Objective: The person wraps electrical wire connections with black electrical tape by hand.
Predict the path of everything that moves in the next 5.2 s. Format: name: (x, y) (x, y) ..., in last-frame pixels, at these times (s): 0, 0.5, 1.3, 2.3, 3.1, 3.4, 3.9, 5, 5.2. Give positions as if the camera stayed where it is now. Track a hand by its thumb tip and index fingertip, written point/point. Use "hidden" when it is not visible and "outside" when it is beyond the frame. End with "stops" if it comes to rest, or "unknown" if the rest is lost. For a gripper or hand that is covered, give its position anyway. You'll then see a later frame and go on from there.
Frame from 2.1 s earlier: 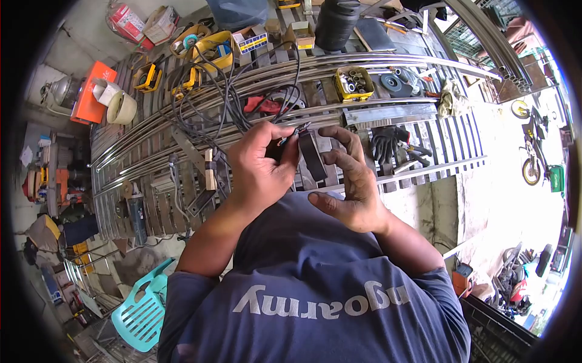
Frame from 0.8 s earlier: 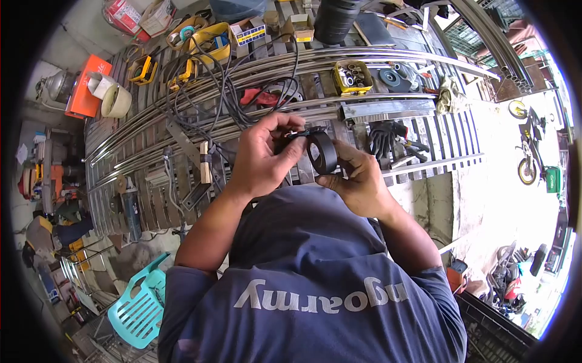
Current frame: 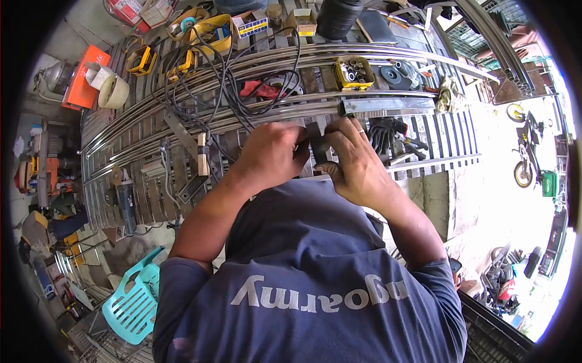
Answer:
black electrical tape roll: (316, 143) (326, 166) (310, 153) (321, 166) (318, 136) (320, 135) (323, 163) (334, 143) (336, 145)
black cable with spliced teal wires: (305, 142) (313, 154) (297, 126) (313, 153) (301, 131) (307, 137) (316, 147) (318, 141) (324, 160)
left hand: (305, 147)/(301, 143) (313, 161)/(314, 154) (294, 126)/(293, 123) (307, 156)/(310, 148) (298, 138)/(299, 132) (299, 160)/(305, 155) (312, 151)/(309, 145) (311, 149)/(317, 139) (316, 164)/(322, 156)
right hand: (326, 159)/(327, 139) (319, 119)/(307, 134) (300, 172)/(309, 162) (308, 133)/(310, 141) (319, 157)/(326, 142) (320, 129)/(329, 135) (318, 121)/(305, 128) (330, 129)/(340, 140) (338, 125)/(329, 110)

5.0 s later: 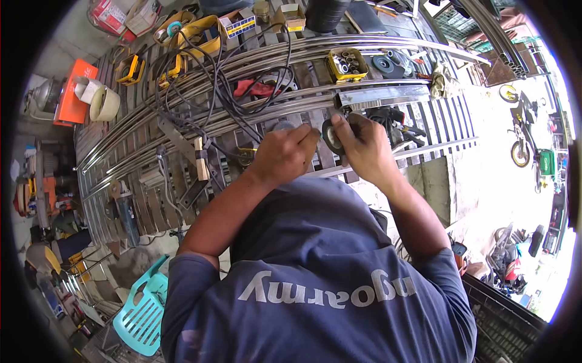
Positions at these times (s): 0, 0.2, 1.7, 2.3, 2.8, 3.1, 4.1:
black electrical tape roll: (336, 136) (337, 138) (318, 162) (335, 130) (330, 152) (323, 156) (332, 156)
black cable with spliced teal wires: (319, 135) (327, 154) (337, 152) (323, 139) (327, 131) (337, 137) (327, 133)
left hand: (313, 145)/(318, 134) (319, 159)/(325, 151) (331, 154)/(330, 135) (309, 150)/(323, 127) (314, 170)/(339, 119) (312, 148)/(332, 125) (316, 142)/(327, 125)
right hand: (331, 123)/(342, 133) (338, 118)/(328, 103) (341, 166)/(341, 161) (343, 143)/(343, 138) (345, 136)/(346, 135) (341, 144)/(344, 144) (337, 133)/(340, 140)

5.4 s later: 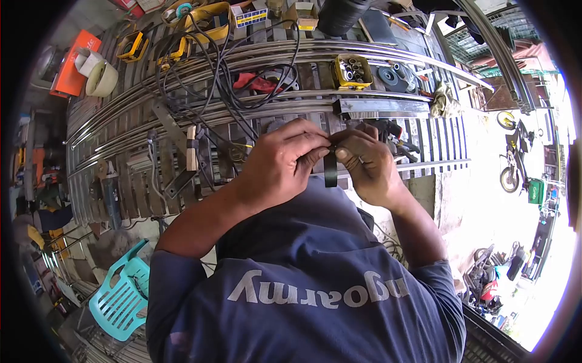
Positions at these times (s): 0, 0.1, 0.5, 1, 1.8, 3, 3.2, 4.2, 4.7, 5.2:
black electrical tape roll: (330, 169) (329, 173) (330, 193) (334, 202) (332, 203) (333, 174) (333, 172) (332, 187) (335, 146) (333, 167)
black cable with spliced teal wires: (328, 147) (327, 151) (320, 181) (328, 189) (331, 198) (329, 157) (326, 152) (350, 172) (326, 173) (328, 163)
left hand: (322, 153)/(327, 141) (321, 155)/(324, 147) (319, 190)/(313, 167) (326, 196)/(338, 177) (319, 202)/(332, 190) (325, 163)/(320, 153) (323, 158)/(318, 150) (328, 184)/(348, 163) (333, 145)/(335, 148) (318, 148)/(315, 137)
right hand: (338, 151)/(335, 150) (336, 157)/(334, 156) (338, 186)/(334, 184) (339, 201)/(341, 197) (336, 204)/(340, 200) (330, 195)/(333, 171) (331, 197)/(334, 172) (358, 184)/(353, 170) (354, 181)/(352, 167) (353, 167)/(351, 158)

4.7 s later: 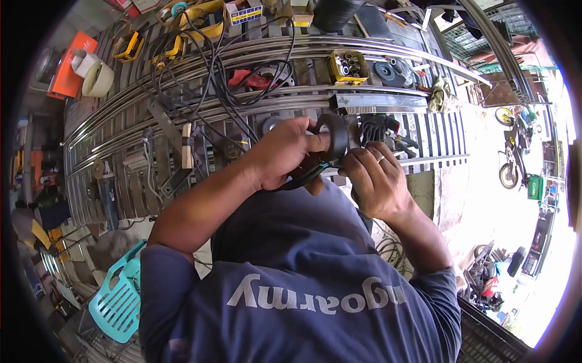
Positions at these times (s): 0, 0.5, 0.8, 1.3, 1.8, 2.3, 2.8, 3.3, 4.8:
black electrical tape roll: (331, 138) (328, 160) (330, 165) (321, 154) (324, 138) (332, 132) (331, 131) (321, 143) (341, 166)
black cable with spliced teal wires: (322, 166) (324, 155) (323, 149) (318, 167) (316, 167) (327, 161) (327, 159) (319, 172) (330, 141)
left hand: (329, 138)/(331, 141) (312, 140)/(310, 130) (321, 184)/(335, 186) (310, 153)/(323, 135) (323, 132)/(328, 129) (323, 165)/(323, 162) (318, 161)/(320, 154) (318, 146)/(323, 132) (300, 143)/(306, 114)
right hand: (350, 174)/(348, 159) (349, 159)/(347, 150) (355, 153)/(351, 149) (353, 172)/(347, 165) (341, 166)/(347, 160) (355, 160)/(356, 152) (354, 162)/(347, 146) (348, 164)/(340, 158) (349, 137)/(351, 137)

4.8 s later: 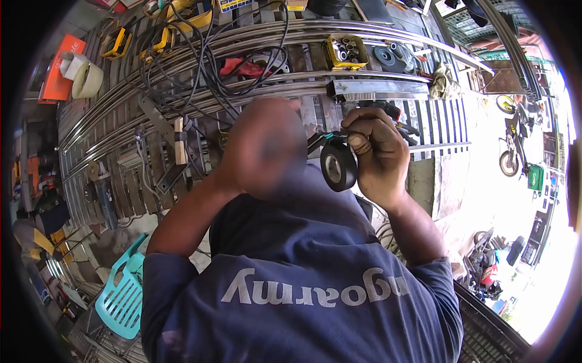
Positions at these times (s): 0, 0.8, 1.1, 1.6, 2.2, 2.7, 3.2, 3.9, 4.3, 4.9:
black electrical tape roll: (338, 164) (329, 131) (321, 132) (330, 142) (331, 177) (335, 151) (331, 183) (336, 187) (339, 189) (338, 193)
black cable with spliced teal wires: (326, 137) (321, 154) (312, 163) (322, 164) (332, 170) (340, 163) (340, 162) (332, 171) (330, 179) (336, 181)
left hand: (294, 140)/(299, 108) (323, 130)/(323, 113) (331, 130)/(330, 137) (309, 163)/(314, 154) (323, 165)/(334, 161) (327, 181)/(339, 153) (316, 173)/(335, 156) (322, 181)/(336, 161) (326, 185)/(332, 161) (322, 186)/(333, 175)
right hand: (347, 132)/(349, 132) (353, 147)/(345, 145) (339, 149)/(342, 151) (341, 157)/(349, 154) (345, 161)/(349, 161) (350, 154)/(352, 152) (343, 161)/(345, 159) (343, 162)/(343, 160) (347, 170)/(349, 167) (340, 178)/(346, 171)

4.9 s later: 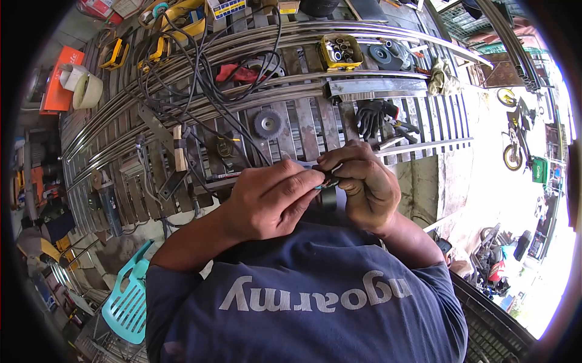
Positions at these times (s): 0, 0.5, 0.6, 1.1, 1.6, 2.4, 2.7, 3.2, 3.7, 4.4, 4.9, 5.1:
black electrical tape roll: (328, 195) (323, 187) (322, 186) (316, 177) (316, 164) (305, 135) (301, 132) (303, 131) (305, 133) (308, 120) stops
black cable with spliced teal wires: (326, 183) (319, 196) (321, 195) (323, 194) (322, 195) (322, 159) (317, 149) (318, 155) (319, 151) (310, 142) (308, 143) (309, 149)
left hand: (313, 189)/(322, 177) (312, 207)/(309, 198) (313, 207)/(311, 196) (310, 193)/(315, 181) (310, 195)/(318, 183) (301, 160)/(311, 158) (303, 152)/(306, 147) (307, 156)/(312, 150) (303, 154)/(308, 146) (300, 144)/(305, 130) (303, 148)/(308, 131) (303, 151)/(311, 136)
right hand: (330, 179)/(336, 172) (327, 208)/(333, 200) (327, 206)/(334, 199) (326, 206)/(342, 198) (329, 202)/(333, 179) (330, 165)/(331, 160) (334, 163)/(343, 151) (321, 169)/(327, 158) (338, 163)/(342, 151) (292, 199)/(326, 110) (319, 153)/(320, 132) (321, 156)/(320, 140)

